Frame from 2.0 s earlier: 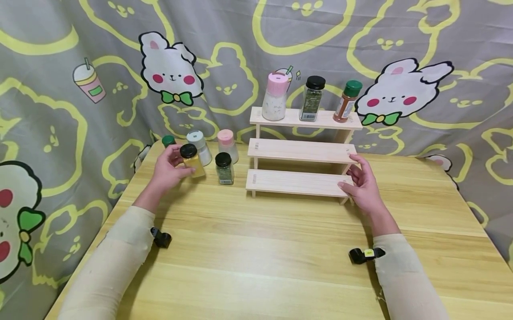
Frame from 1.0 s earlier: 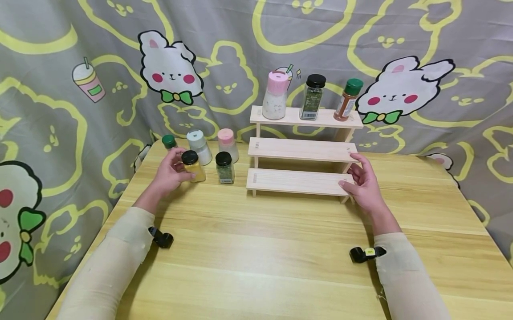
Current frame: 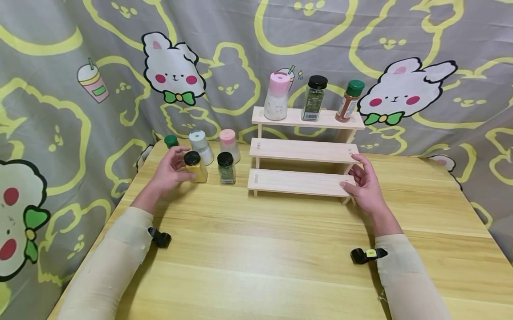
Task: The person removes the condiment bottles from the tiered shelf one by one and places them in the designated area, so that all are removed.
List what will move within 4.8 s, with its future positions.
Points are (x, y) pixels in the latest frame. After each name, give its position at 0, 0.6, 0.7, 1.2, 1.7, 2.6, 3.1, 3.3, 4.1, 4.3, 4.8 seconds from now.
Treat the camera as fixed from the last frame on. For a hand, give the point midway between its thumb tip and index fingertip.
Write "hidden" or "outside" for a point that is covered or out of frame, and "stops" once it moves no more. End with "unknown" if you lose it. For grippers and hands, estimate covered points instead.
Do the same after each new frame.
left hand: (190, 163) (189, 153) (189, 151) (191, 138) (201, 121) (228, 105) (240, 99) (247, 98) (271, 94) (274, 93) (278, 93)

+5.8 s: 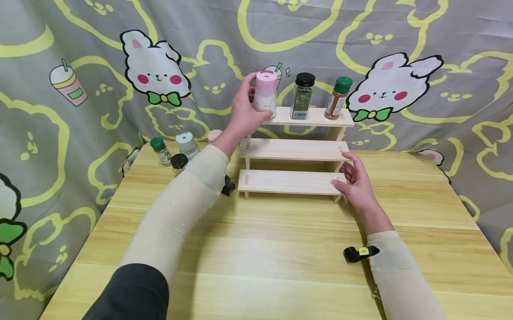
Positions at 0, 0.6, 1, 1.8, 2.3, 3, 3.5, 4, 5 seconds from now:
large white shaker with bright pink cap: (265, 95) (262, 91) (256, 88) (236, 83) (219, 87) (189, 91) (168, 100) (154, 110) (138, 141)
left hand: (266, 90) (261, 87) (255, 85) (235, 78) (218, 82) (188, 87) (166, 95) (150, 106) (134, 137)

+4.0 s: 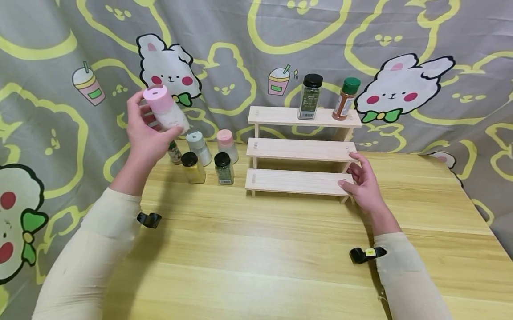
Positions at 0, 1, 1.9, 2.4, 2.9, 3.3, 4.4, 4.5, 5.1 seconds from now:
large white shaker with bright pink cap: (167, 110) (150, 141) (155, 155) (158, 160) (161, 165) (160, 166) (161, 168) stops
left hand: (163, 106) (147, 136) (153, 154) (157, 160) (158, 163) (158, 165) (160, 166) (159, 165) (153, 152)

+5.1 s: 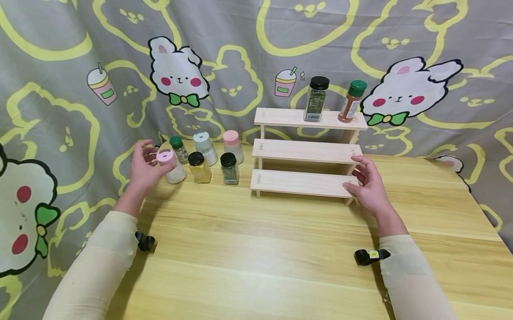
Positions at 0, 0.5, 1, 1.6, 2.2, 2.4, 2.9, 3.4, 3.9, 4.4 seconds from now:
left hand: (161, 151) (152, 136) (158, 122) (193, 113) (228, 108) (235, 105) (253, 99) (269, 98) (290, 100) (303, 98)

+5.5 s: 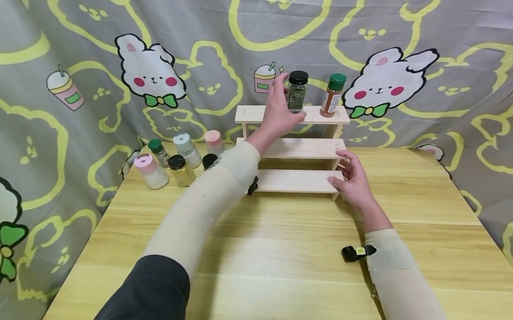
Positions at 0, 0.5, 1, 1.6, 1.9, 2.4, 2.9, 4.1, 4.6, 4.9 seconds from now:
tall green herb jar with black lid: (296, 92) (296, 92) (295, 92) (285, 89) (276, 88) (260, 87) (242, 89) (186, 125) (160, 144) (153, 152)
left hand: (298, 91) (299, 89) (298, 88) (289, 85) (280, 85) (264, 85) (244, 85) (188, 121) (160, 139) (152, 149)

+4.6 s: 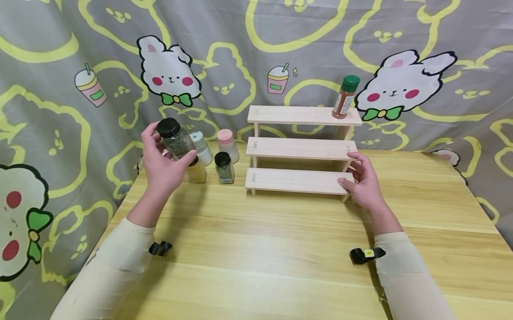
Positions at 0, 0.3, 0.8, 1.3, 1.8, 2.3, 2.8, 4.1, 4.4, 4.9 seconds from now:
tall green herb jar with black lid: (177, 140) (170, 148) (158, 162) (154, 172) (154, 179) (155, 184) (155, 188) stops
left hand: (177, 136) (168, 145) (157, 158) (153, 169) (151, 177) (151, 183) (151, 187) (136, 167) (133, 159) (128, 140)

